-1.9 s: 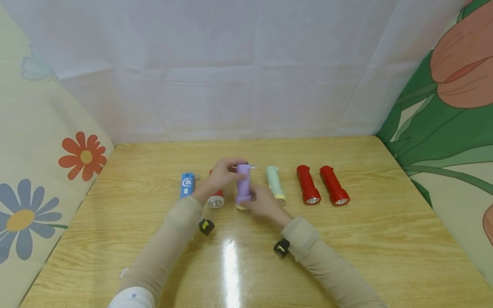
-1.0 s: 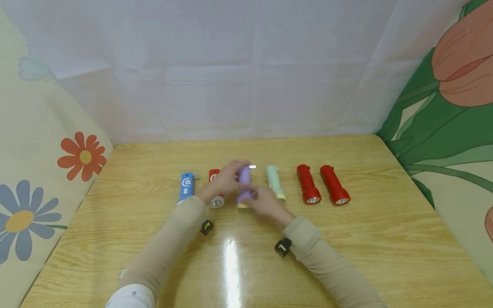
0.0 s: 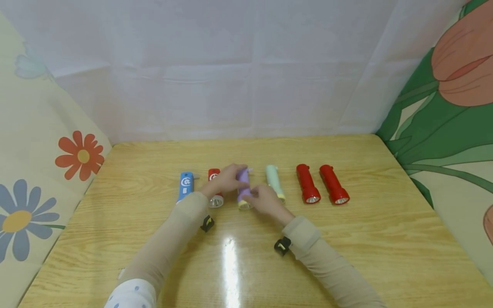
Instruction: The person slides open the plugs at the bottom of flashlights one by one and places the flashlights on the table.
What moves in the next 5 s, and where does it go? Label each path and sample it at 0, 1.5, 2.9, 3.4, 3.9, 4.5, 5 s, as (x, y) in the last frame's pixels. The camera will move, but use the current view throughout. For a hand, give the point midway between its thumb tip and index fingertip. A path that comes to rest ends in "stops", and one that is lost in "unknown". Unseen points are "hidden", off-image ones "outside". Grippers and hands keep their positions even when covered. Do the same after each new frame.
left hand: (250, 175) (248, 169) (253, 166) (263, 162) (269, 162) (274, 169) (272, 171)
right hand: (247, 198) (257, 194) (292, 193) (285, 196) (283, 197) stops

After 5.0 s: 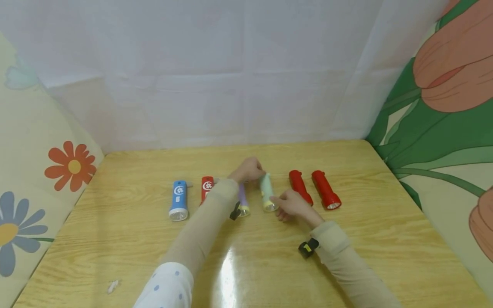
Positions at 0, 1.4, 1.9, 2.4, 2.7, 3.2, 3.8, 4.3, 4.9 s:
left hand: (265, 177) (269, 170) (271, 168) (271, 166) (271, 164) (271, 166) (272, 171) (273, 179) (272, 180)

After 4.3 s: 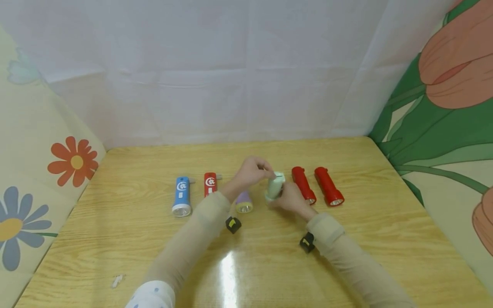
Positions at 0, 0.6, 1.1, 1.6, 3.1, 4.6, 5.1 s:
left hand: (276, 176) (276, 177) (276, 177) (277, 178) (281, 177) (280, 167) (278, 165)

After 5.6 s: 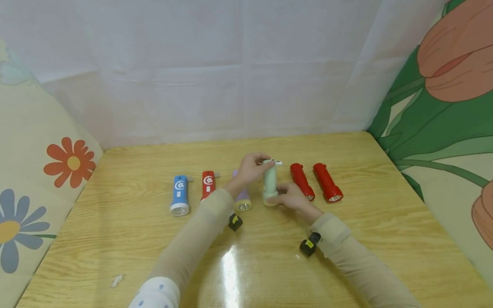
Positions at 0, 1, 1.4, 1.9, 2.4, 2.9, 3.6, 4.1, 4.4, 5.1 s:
mint green flashlight: (270, 182) (268, 181) (268, 184) (267, 186) (269, 186) (274, 194) stops
left hand: (275, 161) (271, 165) (272, 170) (272, 171) (271, 171) (266, 166) (275, 168) (282, 162) (290, 160) (300, 159)
right hand: (271, 196) (271, 195) (272, 197) (273, 196) (275, 191) (283, 191) (310, 191) (317, 189) stops

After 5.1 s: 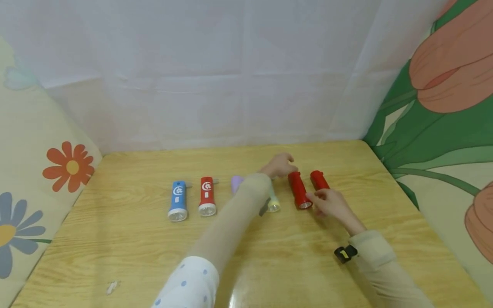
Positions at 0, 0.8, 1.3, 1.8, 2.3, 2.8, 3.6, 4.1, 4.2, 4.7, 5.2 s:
left hand: (297, 165) (296, 177) (297, 176) (302, 170) (302, 166) (301, 165) (299, 163) stops
right hand: (314, 195) (305, 202) (305, 202) (306, 202) (305, 202) (302, 200) (301, 197) stops

